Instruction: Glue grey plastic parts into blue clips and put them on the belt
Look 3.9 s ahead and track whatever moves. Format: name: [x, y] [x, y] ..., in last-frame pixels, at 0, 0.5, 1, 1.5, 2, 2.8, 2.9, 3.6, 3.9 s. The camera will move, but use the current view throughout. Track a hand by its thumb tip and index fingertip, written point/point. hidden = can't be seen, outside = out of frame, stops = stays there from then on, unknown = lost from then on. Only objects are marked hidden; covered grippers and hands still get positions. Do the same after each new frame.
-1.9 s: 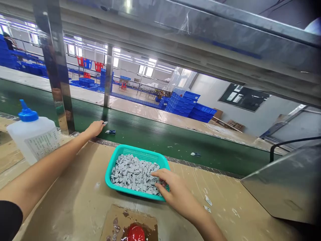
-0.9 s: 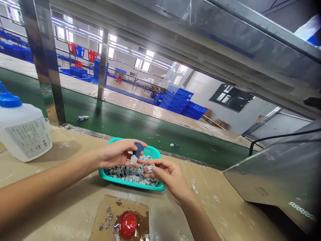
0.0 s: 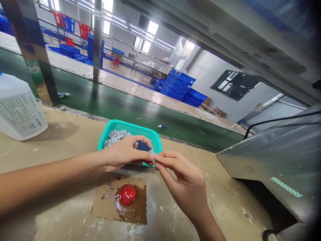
blue clip with grey tip: [143, 147] [135, 133] [133, 130] [140, 138] [138, 142] [141, 150] [141, 150] [140, 125] [132, 113]
small grey plastic part: [153, 156] [147, 194] [144, 197] [147, 194] [148, 191] [147, 151] [148, 152] hidden hidden
left hand: [159, 155]/[152, 148] [147, 141]/[146, 138] [146, 138]/[146, 134] [143, 142]/[147, 136] [144, 151]/[148, 146] [147, 158]/[148, 147] [148, 156]/[149, 146] [142, 126]/[147, 126] [135, 113]/[141, 116]
right hand: [160, 161]/[152, 159] [157, 194]/[153, 198] [152, 198]/[145, 203] [153, 196]/[146, 200] [156, 193]/[151, 196] [151, 157]/[148, 155] [152, 158]/[147, 156] [152, 145]/[166, 124] [148, 149]/[144, 138]

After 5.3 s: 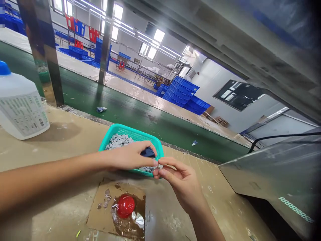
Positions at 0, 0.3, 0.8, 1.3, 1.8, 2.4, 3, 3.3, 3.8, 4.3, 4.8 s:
blue clip with grey tip: [148, 153] [144, 151] [142, 154] [148, 160] [147, 160] [143, 155] [150, 167] [149, 166] [145, 159] [135, 127] [146, 126]
small grey plastic part: [160, 165] [157, 190] [144, 210] [144, 209] [143, 209] [148, 206] [165, 171] [159, 164] [157, 159] hidden hidden
left hand: [158, 160]/[156, 155] [151, 160]/[153, 155] [145, 161]/[151, 155] [150, 158]/[153, 155] [153, 161]/[151, 161] [152, 161]/[152, 150] [156, 173]/[151, 167] [156, 173]/[152, 168] [159, 164]/[153, 163] [142, 131]/[147, 131] [147, 134]/[150, 139]
right hand: [159, 168]/[158, 164] [157, 195]/[157, 190] [148, 212]/[144, 215] [147, 210]/[143, 215] [149, 210]/[142, 214] [153, 208]/[147, 213] [168, 180]/[166, 180] [162, 169]/[160, 166] [159, 167]/[155, 162] [154, 153]/[149, 149] [148, 155]/[140, 153]

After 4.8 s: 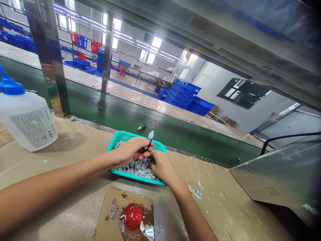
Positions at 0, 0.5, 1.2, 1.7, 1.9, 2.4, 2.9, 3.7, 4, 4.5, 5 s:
blue clip with grey tip: [149, 141] [124, 115] [97, 121] [97, 121] [97, 121] [97, 121] [97, 121] [97, 121] hidden hidden hidden
blue clip with grey tip: [142, 127] [142, 127] [132, 125] [150, 147] [151, 151] [152, 154] [151, 160] [166, 177] [173, 188] [172, 183] [175, 172]
small grey plastic part: hidden hidden [172, 205] [160, 214] [160, 215] [151, 220] [152, 220] [179, 214] [176, 181] [173, 181] [171, 171]
left hand: [151, 141]/[154, 146] [124, 123]/[122, 122] [129, 124]/[125, 123] [145, 134]/[152, 139] [148, 139]/[152, 143] [148, 143]/[148, 143] [151, 146]/[142, 141] [169, 183]/[168, 173] [173, 192]/[169, 180] [175, 190]/[166, 183] [176, 177]/[174, 173]
right hand: [153, 162]/[145, 160] [155, 159]/[152, 158] [171, 210]/[170, 203] [161, 218]/[157, 208] [164, 219]/[157, 212] [158, 221]/[151, 229] [158, 221]/[151, 227] [179, 214]/[177, 216] [178, 186]/[178, 181] [177, 187]/[175, 184] [174, 195]/[172, 179]

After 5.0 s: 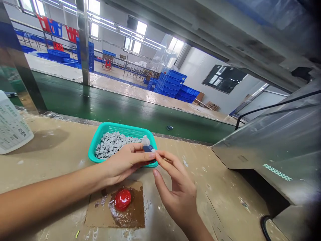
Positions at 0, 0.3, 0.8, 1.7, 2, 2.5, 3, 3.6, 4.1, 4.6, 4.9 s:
blue clip with grey tip: [148, 146] hidden hidden hidden hidden [142, 112] [112, 104] [50, 106] stops
blue clip with grey tip: [170, 127] [170, 127] [170, 127] [170, 127] [170, 127] [170, 127] [170, 127] [132, 117] [125, 125] [108, 137] [106, 136]
small grey plastic part: hidden hidden hidden hidden hidden hidden [144, 139] [164, 153] [161, 166] [140, 205] [138, 204]
left hand: [157, 155]/[156, 152] [143, 132]/[148, 132] [136, 125]/[143, 123] [140, 129]/[145, 124] [138, 127]/[144, 122] [139, 134]/[141, 125] [113, 112]/[112, 112] [129, 121]/[128, 119] [123, 124]/[123, 121] [116, 133]/[115, 133] [113, 129]/[115, 128]
right hand: [157, 172]/[153, 157] [156, 163]/[158, 145] [141, 152]/[131, 147] [140, 148]/[136, 147] [141, 148]/[135, 146] [144, 146]/[137, 146] [147, 142]/[145, 142] [163, 154]/[162, 152] [161, 168]/[162, 165] [144, 205]/[139, 205] [143, 206]/[139, 209]

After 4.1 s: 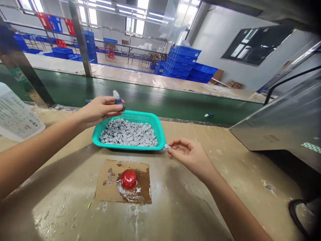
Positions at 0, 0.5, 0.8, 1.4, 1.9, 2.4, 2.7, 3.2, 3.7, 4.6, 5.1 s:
blue clip with grey tip: [118, 100] [93, 124] [85, 125] [106, 126] [128, 134] [126, 132] [123, 129] [74, 83] hidden [95, 80] [52, 92]
blue clip with grey tip: [209, 115] [209, 115] [209, 115] [209, 115] [209, 115] [209, 115] [209, 115] [209, 115] [209, 115] [209, 115] [172, 108]
small grey plastic part: [167, 147] [146, 184] [144, 183] [146, 180] [159, 142] [133, 131] [130, 129] hidden hidden hidden hidden
small grey plastic part: hidden hidden hidden hidden hidden hidden hidden hidden hidden [169, 135] [172, 155]
left hand: [123, 106]/[123, 104] [116, 115]/[116, 116] [113, 112]/[116, 112] [121, 125]/[126, 117] [132, 143]/[132, 134] [131, 139]/[120, 134] [129, 134]/[125, 132] [117, 110]/[124, 108] [106, 105]/[113, 105] [108, 99]/[106, 96] [149, 105]/[146, 105]
right hand: [167, 149]/[168, 147] [150, 184]/[145, 184] [149, 185]/[145, 187] [152, 180]/[146, 185] [156, 149]/[156, 144] [136, 134]/[135, 128] [137, 134]/[127, 130] [142, 131]/[134, 115] [132, 134]/[123, 140] [167, 133]/[164, 134] [171, 156]/[167, 154]

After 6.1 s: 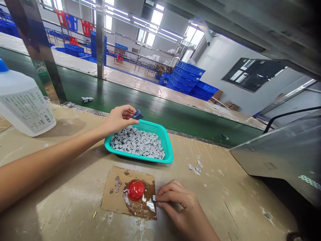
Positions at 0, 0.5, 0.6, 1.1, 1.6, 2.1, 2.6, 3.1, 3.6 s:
blue clip with grey tip: [137, 116] [145, 121] [150, 126] [161, 139] [164, 143] [164, 138] [154, 116] [158, 116] [163, 121]
small grey plastic part: [154, 198] [155, 194] [154, 194] [170, 193] [171, 145] [168, 141] hidden hidden hidden
left hand: [140, 123]/[135, 116] [144, 124]/[142, 117] [148, 126]/[147, 121] [160, 143]/[160, 130] [164, 152]/[159, 141] [167, 146]/[161, 141] [150, 118]/[154, 117] [152, 117]/[155, 120] [154, 124]/[155, 120]
right hand: [160, 199]/[155, 206] [161, 196]/[155, 201] [160, 195]/[154, 200] [172, 195]/[168, 194] [171, 149]/[172, 143] [170, 149]/[166, 145] [170, 147]/[169, 132] unknown

